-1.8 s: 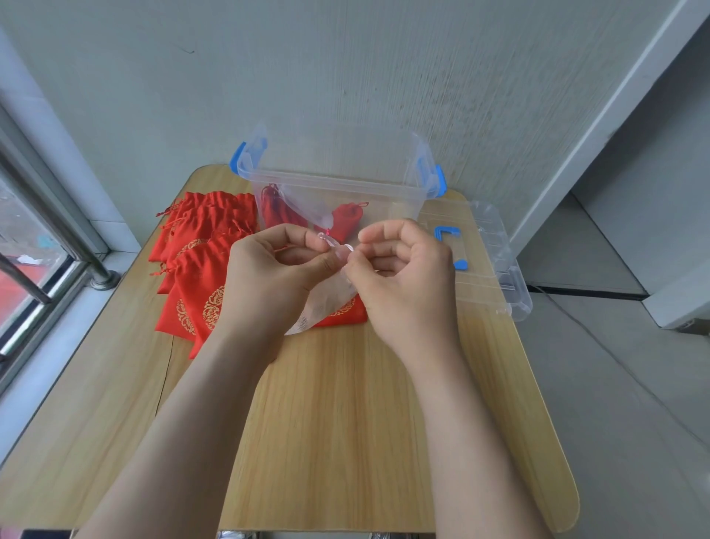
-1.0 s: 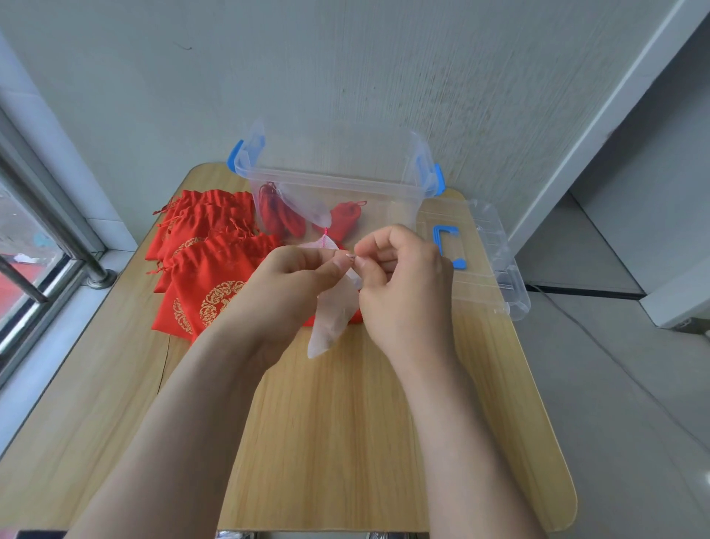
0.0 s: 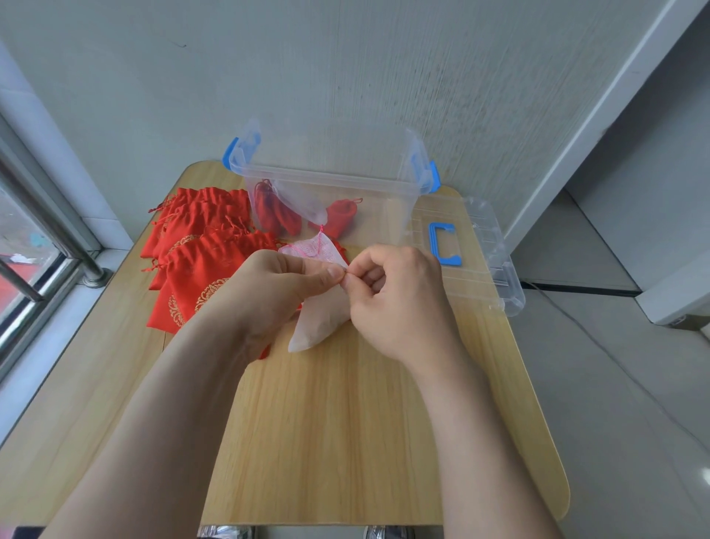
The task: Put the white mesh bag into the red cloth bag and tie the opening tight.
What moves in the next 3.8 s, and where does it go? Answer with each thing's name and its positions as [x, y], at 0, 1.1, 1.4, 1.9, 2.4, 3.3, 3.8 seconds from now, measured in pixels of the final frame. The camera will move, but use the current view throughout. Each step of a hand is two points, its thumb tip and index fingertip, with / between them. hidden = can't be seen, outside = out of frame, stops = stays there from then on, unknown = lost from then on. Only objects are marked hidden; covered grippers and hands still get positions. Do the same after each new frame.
white mesh bag with white drawstring: [321, 316] [331, 318] [336, 325] [334, 322] [334, 312] [347, 264] [354, 137]
left hand: [338, 274]/[344, 286] [349, 303]/[347, 299] [356, 295]/[352, 303] [356, 286]/[355, 292] [347, 276]/[346, 286] [278, 258]/[289, 244] [303, 297]/[296, 261]
right hand: [348, 277]/[348, 286] [358, 297]/[349, 308] [366, 280]/[368, 297] [385, 261]/[367, 254] [390, 254]/[387, 236] [374, 242]/[378, 230] [362, 143]/[373, 108]

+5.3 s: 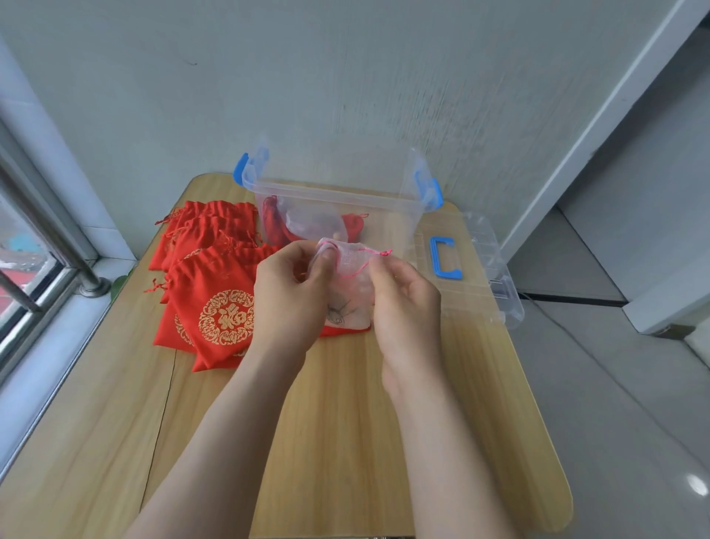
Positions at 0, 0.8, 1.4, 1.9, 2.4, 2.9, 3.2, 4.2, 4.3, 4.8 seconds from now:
white mesh bag with pink drawstring: [348, 286] [361, 323] [350, 341] [369, 419] [341, 479] [337, 430] [325, 425] [331, 453] [329, 458] [329, 446]
left hand: [328, 245]/[340, 260] [363, 302]/[379, 271] [356, 314]/[342, 331] [336, 374]/[381, 371] [347, 363]/[356, 395] [321, 341]/[336, 350] [324, 346]/[337, 345] [335, 356]/[345, 380] [329, 354]/[342, 378] [336, 353]/[347, 378]
right hand: [377, 257]/[364, 259] [413, 258]/[393, 256] [434, 269]/[406, 273] [420, 297]/[398, 298] [417, 317]/[402, 314] [372, 345]/[366, 353] [351, 372]/[356, 391] [348, 361]/[346, 356] [343, 369]/[343, 358] [350, 356]/[354, 364]

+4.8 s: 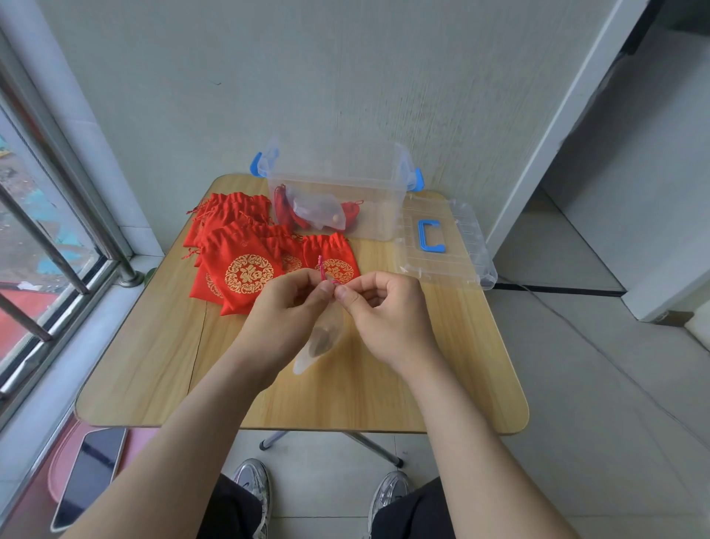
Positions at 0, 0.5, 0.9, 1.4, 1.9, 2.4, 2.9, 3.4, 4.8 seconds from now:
white mesh bag with pink drawstring: [322, 335] [315, 330] [324, 321] [313, 333] [311, 338] [319, 330] [321, 329] [318, 328] [312, 302]
left hand: [329, 283]/[337, 301] [330, 288]/[318, 286] [325, 286]/[333, 293] [319, 286]/[333, 302] [322, 290]/[328, 299] [326, 294]/[337, 287] [329, 296]/[340, 292] [325, 285]/[330, 299] [337, 288]/[333, 299]
right hand: [341, 289]/[343, 294] [337, 290]/[339, 296] [340, 289]/[340, 293] [340, 287]/[341, 283] [332, 296]/[335, 297] [340, 301]/[336, 308] [351, 296]/[351, 303] [367, 278]/[362, 270] [380, 268]/[370, 259]

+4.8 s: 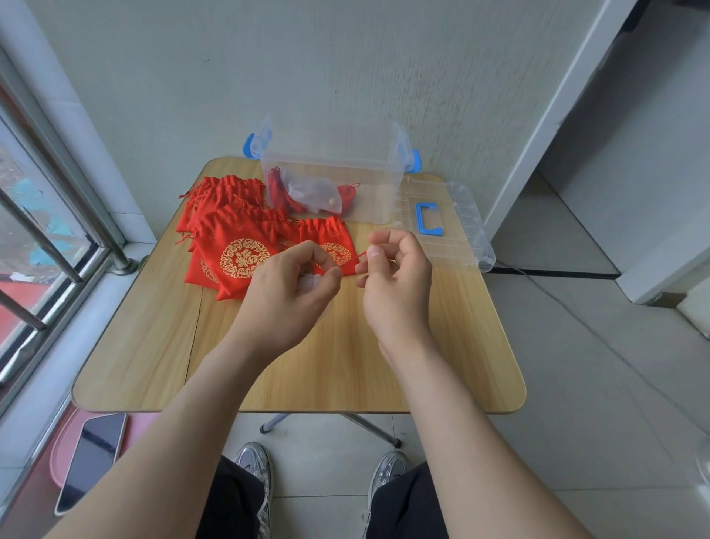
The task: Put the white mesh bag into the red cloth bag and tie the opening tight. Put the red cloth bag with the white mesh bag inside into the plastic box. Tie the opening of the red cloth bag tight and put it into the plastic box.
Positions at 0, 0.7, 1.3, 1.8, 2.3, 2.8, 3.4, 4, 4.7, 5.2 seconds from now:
white mesh bag with pink drawstring: [309, 286] [326, 305] [325, 267] [349, 187] [375, 139] [377, 192] stops
small red cloth bag with gold emblem: [331, 247] [331, 247] [331, 247] [331, 247] [331, 247] [313, 245] [343, 255] [369, 245] [362, 223] [358, 223]
left hand: [335, 271]/[331, 281] [309, 247]/[315, 255] [292, 223]/[307, 229] [279, 234]/[285, 217] [305, 244]/[287, 236] [296, 250]/[287, 248] [299, 254]/[302, 251] [341, 209]/[343, 239] [331, 203]/[335, 211] [314, 192]/[330, 199]
right hand: [378, 250]/[369, 241] [336, 277]/[349, 253] [333, 256]/[336, 259] [353, 180]/[360, 170] [338, 161]/[357, 119] [339, 229]/[327, 210] [346, 263]/[373, 221] [371, 250]/[368, 237] [395, 197]/[383, 201] [396, 199]/[384, 203]

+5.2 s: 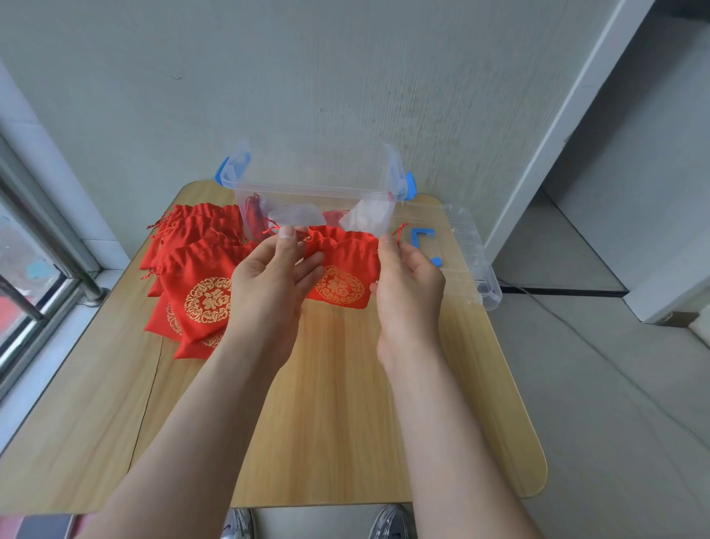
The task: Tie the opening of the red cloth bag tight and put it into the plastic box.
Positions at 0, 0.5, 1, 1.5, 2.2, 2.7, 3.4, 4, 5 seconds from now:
small red cloth bag with gold emblem: [342, 268] [327, 270] [330, 279] [338, 295] [330, 328] [333, 331] [341, 320] [341, 324] [325, 308]
left hand: [288, 231]/[309, 238] [277, 241]/[287, 235] [262, 258]/[270, 253] [259, 269]/[269, 268] [306, 294]/[311, 302] [331, 287]/[335, 299] [331, 296]/[333, 307] [350, 310]/[348, 323] [315, 322]/[312, 299]
right hand: [386, 236]/[373, 241] [387, 249]/[370, 252] [410, 272]/[395, 262] [411, 283]/[399, 271] [349, 310]/[341, 319] [343, 277]/[334, 288] [366, 274]/[365, 284] [340, 279]/[343, 276] [341, 302]/[337, 309]

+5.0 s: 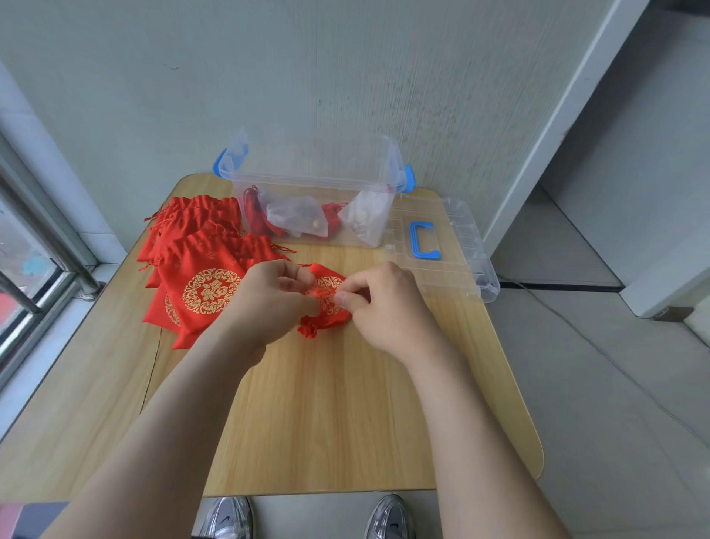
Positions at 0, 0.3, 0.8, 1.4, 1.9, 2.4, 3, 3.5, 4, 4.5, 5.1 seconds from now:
small red cloth bag with gold emblem: [325, 297] [330, 295] [329, 298] [346, 290] [342, 289] [334, 289] [330, 294] [337, 293] [330, 292] [336, 291] [332, 302]
left hand: [314, 313]/[311, 290] [312, 299]/[326, 299] [311, 290]/[311, 310] [273, 306]/[276, 327] [286, 319]/[313, 260] [319, 320]/[325, 319] [336, 302]/[319, 323] [330, 298]/[307, 324] [326, 286]/[320, 312] [329, 266]/[335, 289] [330, 277]/[336, 304]
right hand: [340, 293]/[336, 300] [341, 285]/[337, 293] [353, 295]/[351, 304] [393, 313]/[388, 300] [358, 319]/[354, 303] [353, 310]/[342, 308] [357, 297]/[340, 306] [346, 295]/[342, 307] [332, 307]/[333, 308] [334, 299]/[338, 308] [331, 287]/[331, 295]

